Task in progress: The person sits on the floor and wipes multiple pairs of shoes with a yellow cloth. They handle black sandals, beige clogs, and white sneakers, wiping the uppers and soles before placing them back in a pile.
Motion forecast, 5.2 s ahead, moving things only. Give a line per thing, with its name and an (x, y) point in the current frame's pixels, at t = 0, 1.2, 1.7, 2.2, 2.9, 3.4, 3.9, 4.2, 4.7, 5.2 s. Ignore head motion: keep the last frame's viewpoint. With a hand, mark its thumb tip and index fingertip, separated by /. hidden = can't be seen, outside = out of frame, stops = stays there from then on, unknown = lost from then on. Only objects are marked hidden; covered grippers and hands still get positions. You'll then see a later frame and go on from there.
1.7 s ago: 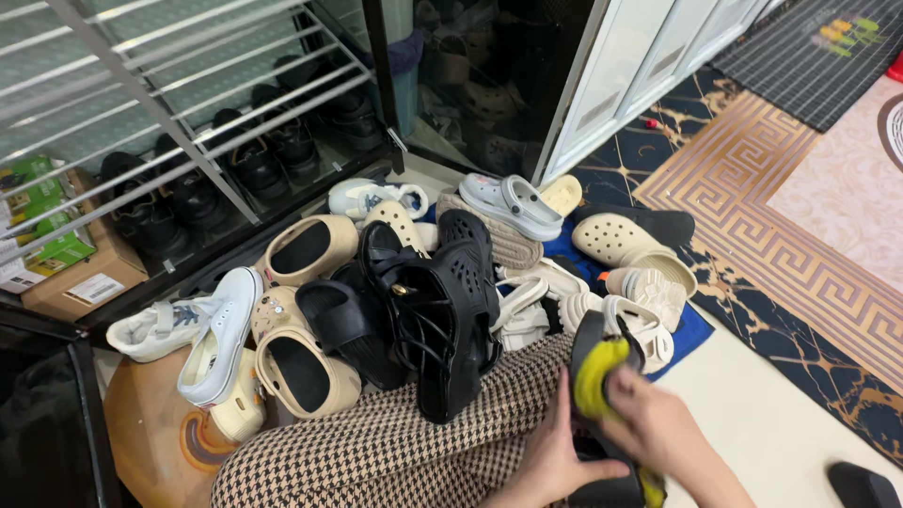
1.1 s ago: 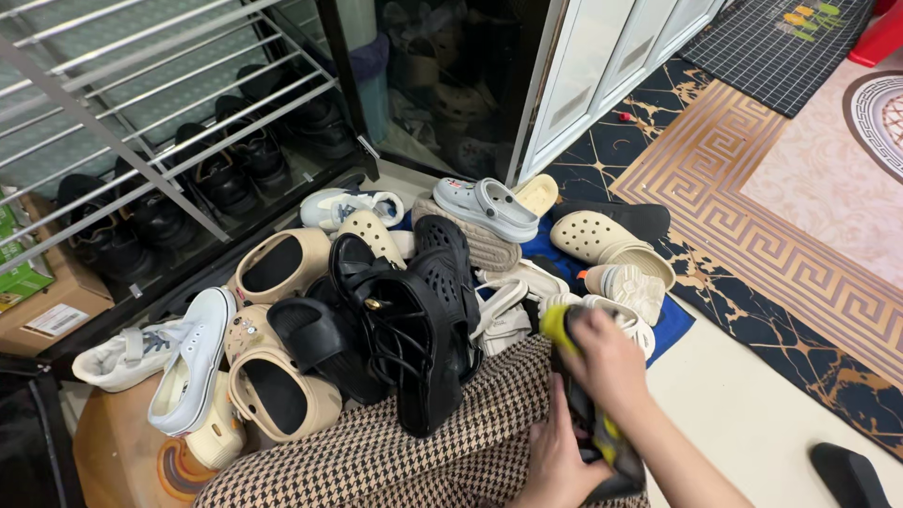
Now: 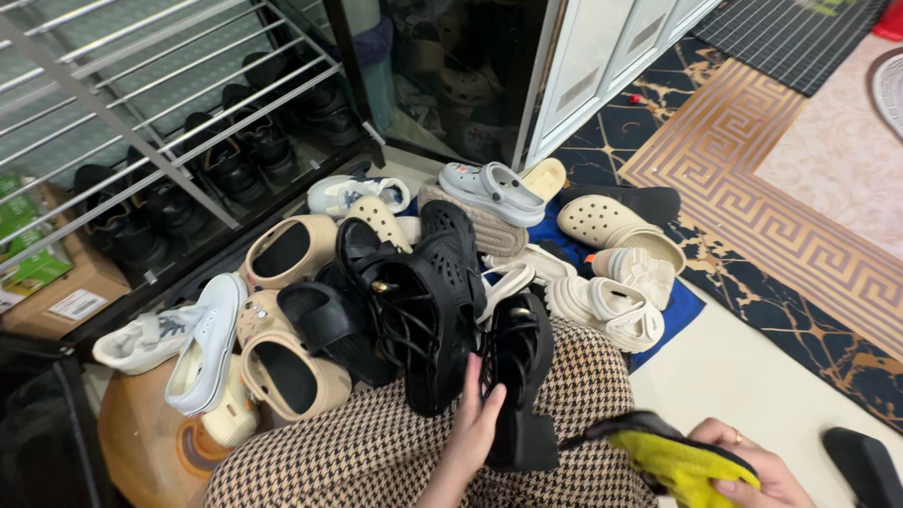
black strappy block-heel sandal: (518, 381) (512, 393) (576, 400) (598, 389) (586, 430) (584, 428) (589, 427) (582, 421) (596, 402) (596, 399)
yellow and grey cloth: (677, 459) (507, 324) (668, 451) (600, 408) (596, 338) (632, 364) (591, 384) (611, 339) (573, 465) (584, 421)
left hand: (505, 387)/(472, 351) (502, 390)/(474, 358) (570, 437)/(523, 368) (577, 432)/(561, 390) (594, 493)/(548, 412) (586, 491)/(553, 417) (586, 495)/(552, 418) (585, 488)/(551, 411) (588, 476)/(565, 418) (578, 485)/(556, 420)
right hand: (725, 485)/(702, 473) (505, 321)/(512, 299) (715, 460)/(699, 423) (588, 445)/(593, 407) (576, 373)/(591, 352) (597, 386)/(623, 366) (600, 437)/(590, 400) (634, 316)/(624, 310) (570, 499)/(573, 473) (561, 436)/(573, 405)

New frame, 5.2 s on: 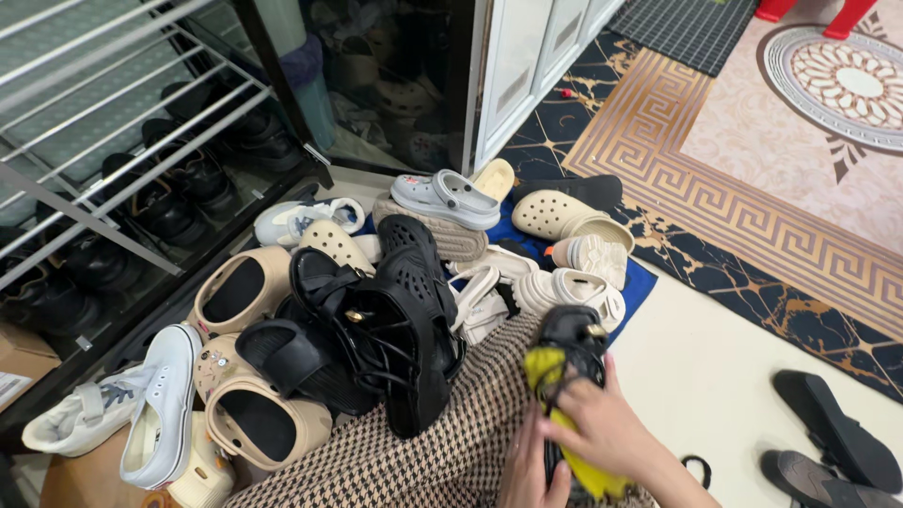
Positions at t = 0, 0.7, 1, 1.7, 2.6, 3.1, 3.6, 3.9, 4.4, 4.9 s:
black strappy block-heel sandal: (570, 378) (556, 386) (535, 365) (473, 362) (476, 322) (489, 320) (538, 325) (512, 384) (542, 377) (525, 382)
yellow and grey cloth: (562, 402) (542, 446) (533, 415) (496, 395) (488, 379) (520, 323) (643, 285) (481, 313) (549, 419) (582, 344)
left hand: (564, 465)/(535, 405) (550, 481)/(509, 394) (516, 439)/(490, 381) (425, 388)/(473, 380) (462, 356)/(458, 327) (473, 331)/(493, 293) (538, 304)/(508, 267) (461, 318)/(485, 303) (511, 325)/(502, 302) (515, 329)/(509, 314)
right hand: (542, 422)/(549, 388) (538, 487)/(552, 466) (532, 360)/(522, 355) (512, 359)/(504, 339) (461, 346)/(477, 318) (546, 257)/(526, 261) (640, 298)/(637, 237) (491, 331)/(489, 298) (568, 417)/(570, 393) (593, 299)/(597, 305)

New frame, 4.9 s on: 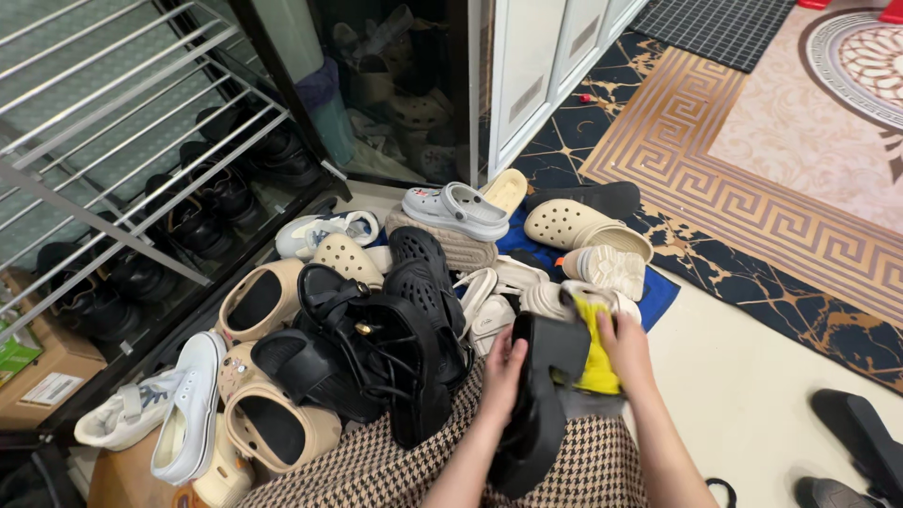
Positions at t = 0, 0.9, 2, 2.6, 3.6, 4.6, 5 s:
black strappy block-heel sandal: (536, 398) (525, 431) (557, 387) (571, 414) (529, 382) (491, 387) (494, 394)
yellow and grey cloth: (598, 360) (581, 385) (617, 436) (578, 354) (625, 474) (568, 431) (548, 401)
left hand: (525, 344)/(522, 329) (562, 401)/(541, 362) (508, 356)/(508, 327) (546, 364)/(530, 327) (492, 357)/(478, 350) (466, 421)/(473, 414) (472, 413)/(471, 410)
right hand: (608, 314)/(613, 320) (603, 385)/(598, 358) (639, 422)/(620, 424) (584, 418)/(580, 385) (620, 491)/(615, 456) (514, 475)/(496, 446) (486, 369)/(489, 345)

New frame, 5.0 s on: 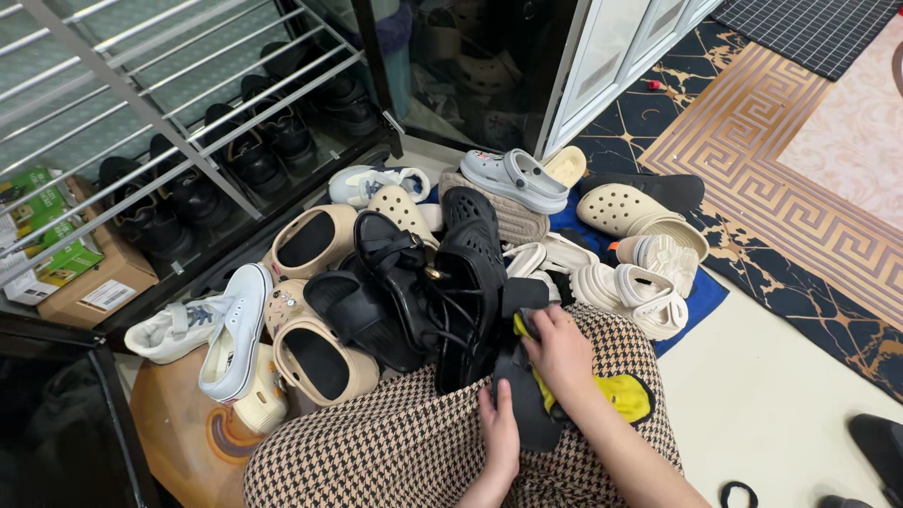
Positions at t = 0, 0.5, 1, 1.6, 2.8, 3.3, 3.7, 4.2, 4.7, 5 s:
black strappy block-heel sandal: (525, 370) (527, 376) (524, 369) (519, 361) (389, 281) (390, 284) (382, 291) (418, 298) (408, 298) (409, 289)
yellow and grey cloth: (586, 384) (586, 397) (555, 389) (573, 425) (558, 281) (454, 310) (527, 294) (463, 287) (456, 264) (449, 241)
left hand: (501, 384)/(498, 382) (516, 393)/(504, 387) (510, 390)/(508, 395) (484, 388)/(487, 380) (446, 349)/(401, 305) (422, 341)/(347, 327) (417, 344)/(322, 340) (433, 342)/(357, 324) (428, 337)/(366, 324) (415, 339)/(368, 323)
right hand: (525, 344)/(532, 321) (521, 361)/(509, 337) (548, 379)/(538, 344) (568, 418)/(559, 410) (591, 233)/(562, 233) (417, 358)/(422, 338) (567, 279)/(534, 274) (420, 326)/(425, 307) (423, 276)/(440, 260) (444, 225)/(463, 223)

